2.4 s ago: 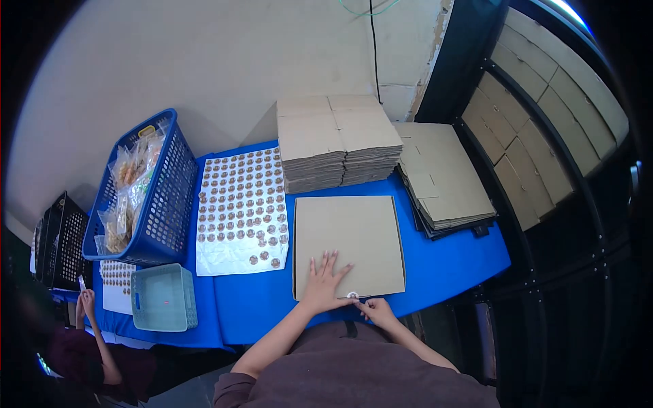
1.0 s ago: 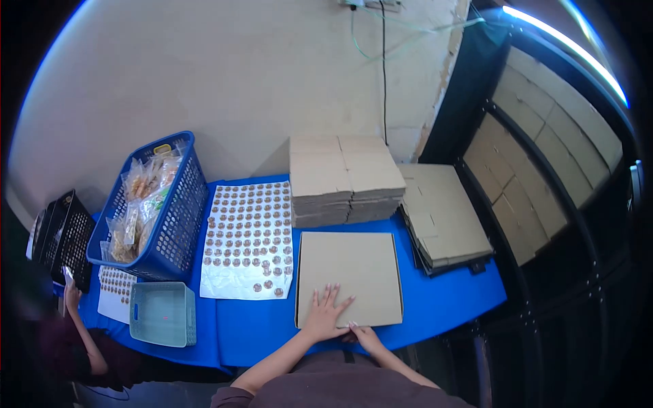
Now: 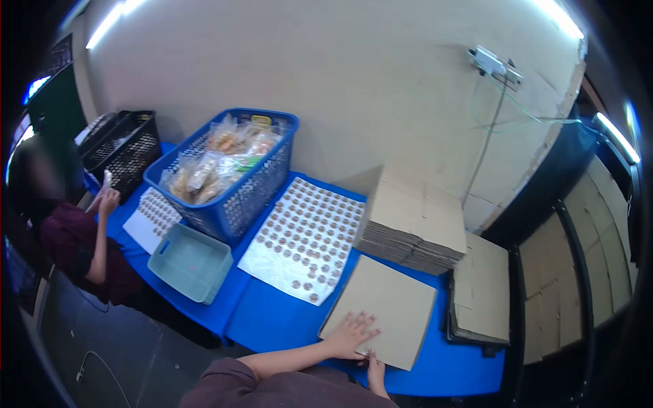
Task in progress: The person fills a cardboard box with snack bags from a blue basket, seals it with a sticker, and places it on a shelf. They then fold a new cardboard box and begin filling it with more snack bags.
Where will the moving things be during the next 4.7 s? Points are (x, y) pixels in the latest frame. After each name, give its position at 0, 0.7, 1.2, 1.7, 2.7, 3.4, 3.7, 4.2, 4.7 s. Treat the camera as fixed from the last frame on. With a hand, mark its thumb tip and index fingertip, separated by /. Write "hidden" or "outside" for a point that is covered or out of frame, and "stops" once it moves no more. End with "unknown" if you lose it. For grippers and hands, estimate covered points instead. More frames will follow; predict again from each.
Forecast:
right hand: (376, 349)/(362, 356) (372, 350)/(362, 362) (380, 352)/(368, 359) (390, 356)/(373, 370) (376, 350)/(365, 358) (377, 353)/(362, 358) (379, 355)/(369, 361) (376, 354)/(360, 372) (378, 347)/(362, 360)

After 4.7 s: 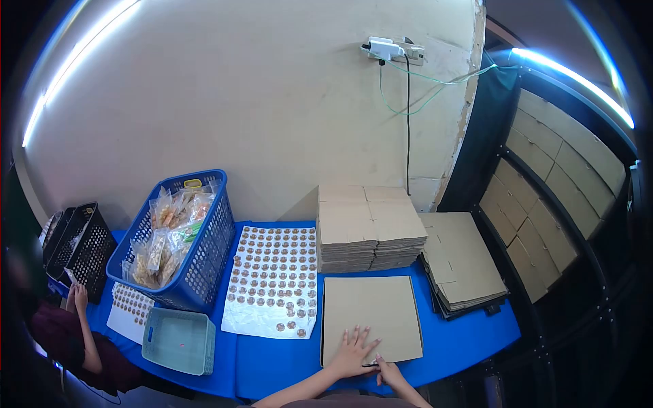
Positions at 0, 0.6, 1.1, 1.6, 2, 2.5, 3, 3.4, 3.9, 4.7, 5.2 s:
closed cardboard box with round sticker: (371, 319) (372, 320) (371, 320) (371, 321) (368, 317) (373, 321) (378, 354) (352, 404) outside outside hidden
left hand: (377, 366)/(382, 339) (373, 365)/(381, 340) (373, 365)/(380, 341) (373, 364)/(380, 340) (374, 363)/(378, 340) (361, 359)/(370, 345) (323, 385)/(319, 370) outside outside outside unknown
right hand: (379, 355)/(369, 371) (376, 357)/(369, 370) (388, 356)/(385, 368) (373, 362)/(376, 380) (406, 339)/(397, 351) (418, 352)/(416, 353) (413, 397)/(412, 391) outside outside unknown

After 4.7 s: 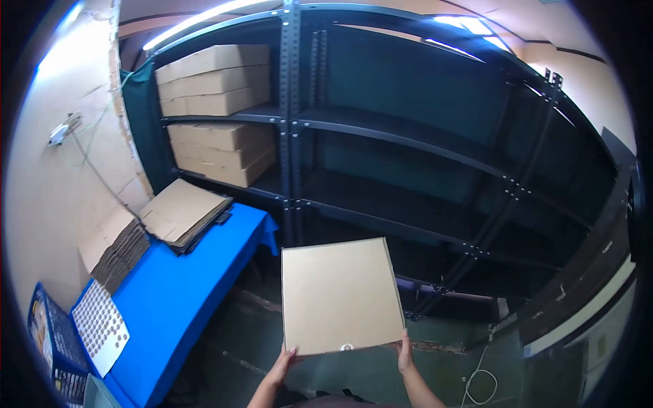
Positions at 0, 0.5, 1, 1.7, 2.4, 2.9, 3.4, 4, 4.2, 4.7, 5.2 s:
closed cardboard box with round sticker: (342, 297) (378, 149) (358, 126) (347, 116) stops
fold-up cardboard box blank: (184, 210) (184, 210) (184, 210) (184, 210) (184, 210) (184, 210) (180, 214) (181, 211) (177, 204) (166, 207) (164, 222)
left hand: (292, 347)/(293, 339) (278, 183)/(299, 178) (308, 131)/(299, 119) (289, 132)/(274, 126) (191, 283)/(175, 278) (155, 288)/(153, 283) (150, 342)/(147, 338) (151, 272)/(152, 268) (150, 261)/(150, 257) (141, 218)/(132, 206) (142, 217)/(144, 209)
right hand: (402, 332)/(395, 326) (423, 235)/(439, 219) (390, 152)/(409, 147) (356, 150)/(364, 142) (245, 209)/(238, 198) (187, 244)/(180, 232) (169, 243)/(167, 231) (189, 228)/(182, 226) (187, 201)/(177, 197) (185, 167)/(178, 166) (187, 164)/(182, 161)

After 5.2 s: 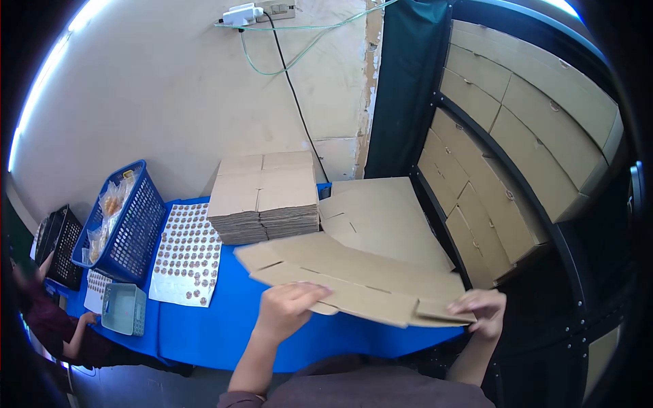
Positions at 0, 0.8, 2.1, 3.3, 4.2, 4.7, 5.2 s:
fold-up cardboard box blank: (352, 277) (151, 263) (293, 309) (284, 311) (278, 329) (281, 321) (284, 312)
left hand: (317, 303)/(330, 295) (169, 345)/(157, 339) (280, 379)/(264, 376) (250, 370)/(252, 371) (245, 384)/(246, 386) (238, 379)/(239, 379) (230, 381)/(234, 377)
right hand: (468, 326)/(467, 308) (368, 284)/(376, 270) (358, 313)/(363, 294) (352, 327)/(359, 314) (329, 364)/(341, 351) (326, 357)/(331, 348) (336, 304)/(333, 298)

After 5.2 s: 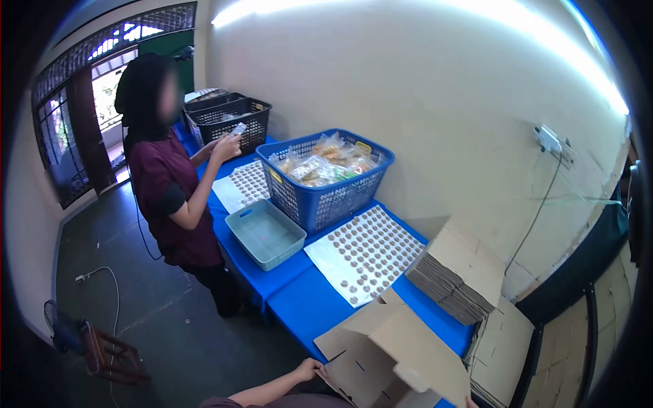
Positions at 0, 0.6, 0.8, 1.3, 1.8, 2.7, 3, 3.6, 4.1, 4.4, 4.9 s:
fold-up cardboard box blank: (393, 357) (400, 336) (399, 338) (397, 347) (403, 346) (414, 354) (413, 354) (426, 348) (428, 349) (423, 348) (410, 344)
left hand: (315, 374)/(325, 375) (311, 373)/(320, 374) (309, 378)/(319, 380) (306, 370)/(308, 367) (335, 361)/(334, 357) (350, 369)/(361, 352) (352, 365)/(361, 350) (351, 352)/(358, 359) (356, 382)/(367, 382) (348, 387)/(360, 390) (329, 386)/(347, 388)
right hand: (458, 382)/(454, 376) (493, 349)/(486, 339) (471, 343)/(476, 340) outside outside/(406, 407) outside/(397, 404) outside/(395, 402) outside/(414, 407) (458, 405)/(455, 401) outside outside/(417, 405)

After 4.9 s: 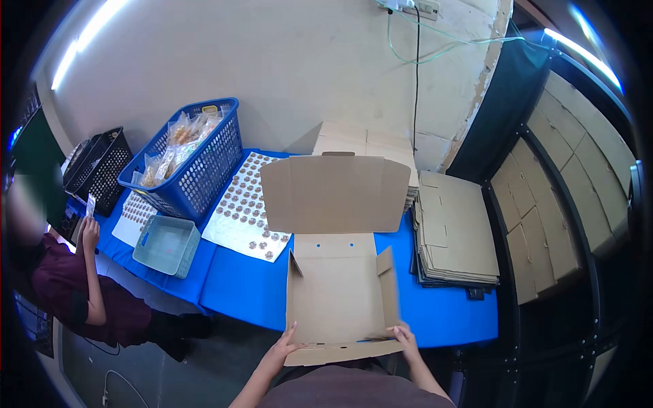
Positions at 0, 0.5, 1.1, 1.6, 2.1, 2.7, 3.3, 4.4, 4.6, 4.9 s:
fold-up cardboard box blank: (339, 270) (341, 262) (362, 248) (359, 244) (358, 258) (356, 261) (356, 258) (358, 244) stops
left hand: (290, 352)/(305, 345) (306, 346)/(274, 319) (322, 326)/(324, 301) (325, 321)/(328, 320) (349, 337)/(347, 333) (318, 256)/(314, 234) (301, 231)/(298, 237) (321, 220)/(317, 224) (318, 217)/(314, 220) (320, 216)/(314, 218)
right hand: (397, 329)/(391, 324) (385, 336)/(406, 313) (379, 333)/(385, 310) (371, 328)/(361, 323) (365, 327)/(365, 314) (410, 278)/(407, 260) (407, 243)/(411, 249) (398, 235)/(401, 240) (403, 233)/(406, 239) (403, 233)/(407, 232)

